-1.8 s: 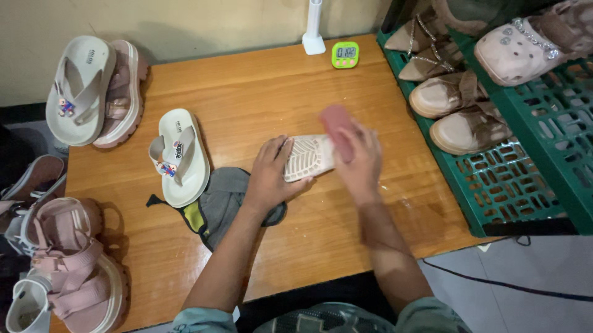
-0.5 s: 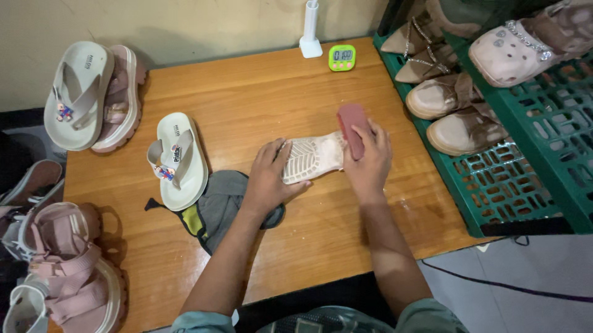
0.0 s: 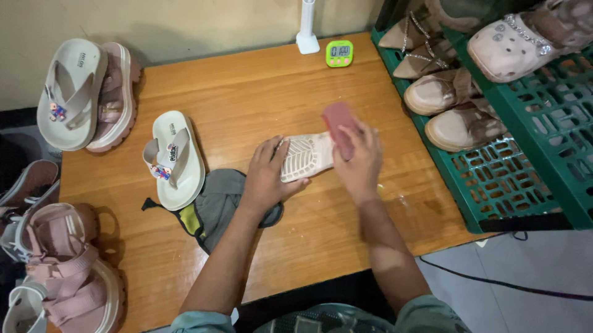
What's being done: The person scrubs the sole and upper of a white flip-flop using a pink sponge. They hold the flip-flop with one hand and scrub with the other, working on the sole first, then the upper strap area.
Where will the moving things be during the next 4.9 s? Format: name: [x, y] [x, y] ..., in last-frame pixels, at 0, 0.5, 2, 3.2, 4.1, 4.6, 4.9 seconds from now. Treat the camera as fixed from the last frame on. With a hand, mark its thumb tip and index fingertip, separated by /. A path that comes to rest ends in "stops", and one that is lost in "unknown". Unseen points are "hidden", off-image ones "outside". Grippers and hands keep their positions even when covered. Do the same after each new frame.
pink scrubbing brush: [342, 130] [327, 138] [307, 156] [271, 140] [298, 154] [256, 138] [274, 144]
small pinkish-white clog shoe: [313, 154] [315, 154] [310, 164] [310, 149] [312, 155] [301, 149] [306, 151]
left hand: [306, 182]/[287, 142] [307, 185]/[288, 142] [268, 151]/[272, 146] [282, 160]/[268, 139] [293, 168]/[282, 147] [271, 156]/[256, 137] [283, 161]/[271, 144]
right hand: [337, 148]/[342, 129] [331, 154]/[333, 137] [306, 176]/[311, 149] [315, 162]/[316, 138] [312, 156]/[317, 143] stops

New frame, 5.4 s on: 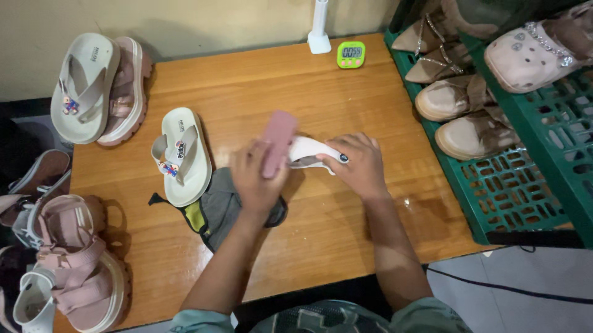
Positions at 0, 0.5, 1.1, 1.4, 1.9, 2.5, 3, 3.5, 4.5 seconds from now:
pink scrubbing brush: [277, 143] [310, 159] [265, 137] [283, 147] [284, 146] [286, 143] [280, 146] [309, 159] [281, 148]
left hand: [288, 160]/[273, 145] [303, 173]/[296, 154] [277, 155]/[262, 140] [289, 162]/[279, 149] [290, 164]/[280, 148] [293, 163]/[285, 148] [287, 163]/[278, 149] [307, 169]/[298, 159] [290, 164]/[281, 156]

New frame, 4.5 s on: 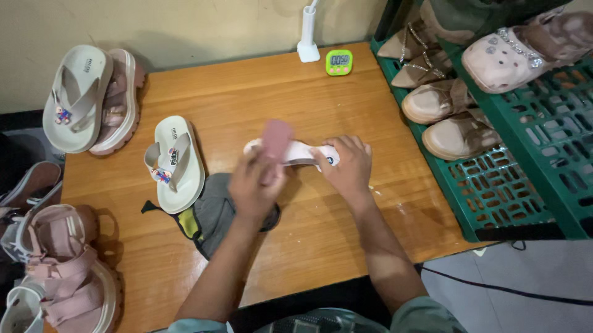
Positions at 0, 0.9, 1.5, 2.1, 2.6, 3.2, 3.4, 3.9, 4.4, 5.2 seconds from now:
pink scrubbing brush: [273, 151] [303, 161] [254, 144] [305, 164] [280, 153] [279, 151] [285, 151] [257, 143] [283, 151] [283, 149]
left hand: [282, 166]/[273, 158] [294, 177]/[290, 165] [267, 161]/[256, 149] [303, 179]/[294, 166] [291, 168]/[281, 160] [286, 166]/[278, 158] [292, 168]/[284, 160] [275, 158]/[265, 150] [289, 164]/[281, 158] [288, 167]/[281, 160]
right hand: [314, 151]/[326, 145] [336, 141]/[326, 145] [329, 151]/[323, 146] [330, 150]/[326, 146] [331, 152]/[323, 145] [331, 153]/[323, 146] [332, 153]/[324, 145] [331, 152]/[324, 144] [333, 151]/[326, 138] [305, 165]/[320, 148]

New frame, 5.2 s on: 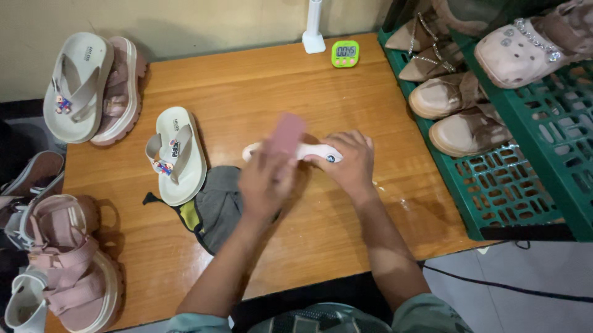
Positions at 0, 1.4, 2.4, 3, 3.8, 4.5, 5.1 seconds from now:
pink scrubbing brush: [284, 143] [267, 138] [293, 150] [264, 139] [263, 138] [299, 156] [273, 141]
left hand: [290, 162]/[283, 155] [279, 156]/[271, 148] [290, 162]/[284, 155] [280, 156]/[272, 149] [278, 151]/[268, 144] [298, 170]/[294, 162] [284, 158]/[275, 149]
right hand: [307, 160]/[323, 142] [327, 145]/[325, 139] [326, 146]/[327, 139] [312, 157]/[319, 138] [319, 149]/[323, 139] [322, 151]/[322, 139] [327, 142]/[325, 134]

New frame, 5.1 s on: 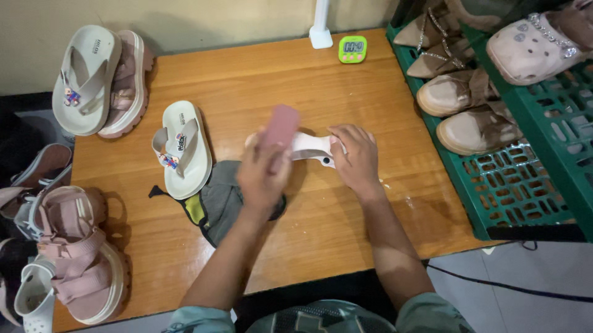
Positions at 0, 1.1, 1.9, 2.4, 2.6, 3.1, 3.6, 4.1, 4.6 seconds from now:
pink scrubbing brush: [279, 137] [264, 131] [271, 136] [309, 151] [268, 133] [275, 136] [305, 151] [287, 138] [272, 132]
left hand: [289, 153]/[281, 145] [277, 148]/[267, 139] [285, 153]/[276, 143] [306, 163]/[297, 154] [282, 149]/[272, 142] [284, 150]/[276, 143] [303, 164]/[294, 156] [296, 157]/[286, 141] [283, 152]/[274, 141]
right hand: [333, 139]/[331, 130] [331, 145]/[327, 136] [310, 155]/[327, 142] [317, 153]/[328, 142] [313, 149]/[329, 143] [312, 149]/[326, 139] [314, 152]/[326, 142] [314, 148]/[323, 138] [307, 146]/[324, 138]

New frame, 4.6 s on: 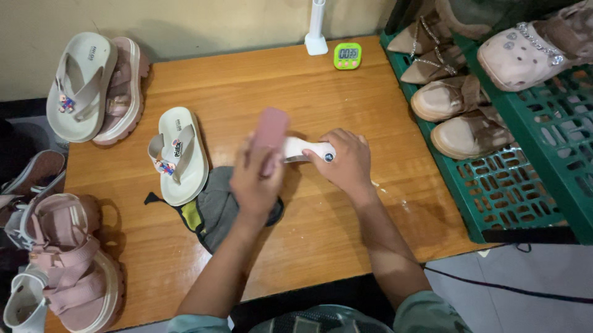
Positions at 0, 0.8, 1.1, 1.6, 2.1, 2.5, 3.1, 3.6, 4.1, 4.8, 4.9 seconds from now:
pink scrubbing brush: [269, 140] [285, 148] [263, 139] [293, 153] [277, 145] [275, 146] [287, 150] [300, 158] [271, 143] [292, 153] [258, 140]
left hand: [279, 159]/[271, 148] [287, 163]/[278, 153] [276, 156]/[265, 147] [293, 167]/[283, 158] [286, 158]/[274, 145] [282, 163]/[274, 155] [288, 165]/[280, 157] [296, 171]/[285, 156] [282, 158]/[265, 141] [295, 168]/[278, 149] [272, 154]/[252, 141]
right hand: [304, 153]/[320, 145] [304, 156]/[318, 144] [306, 154]/[319, 142] [320, 149]/[320, 139] [321, 149]/[321, 138] [326, 146]/[320, 138] [325, 146]/[321, 139] [323, 148]/[321, 139] [330, 146]/[321, 141] stops

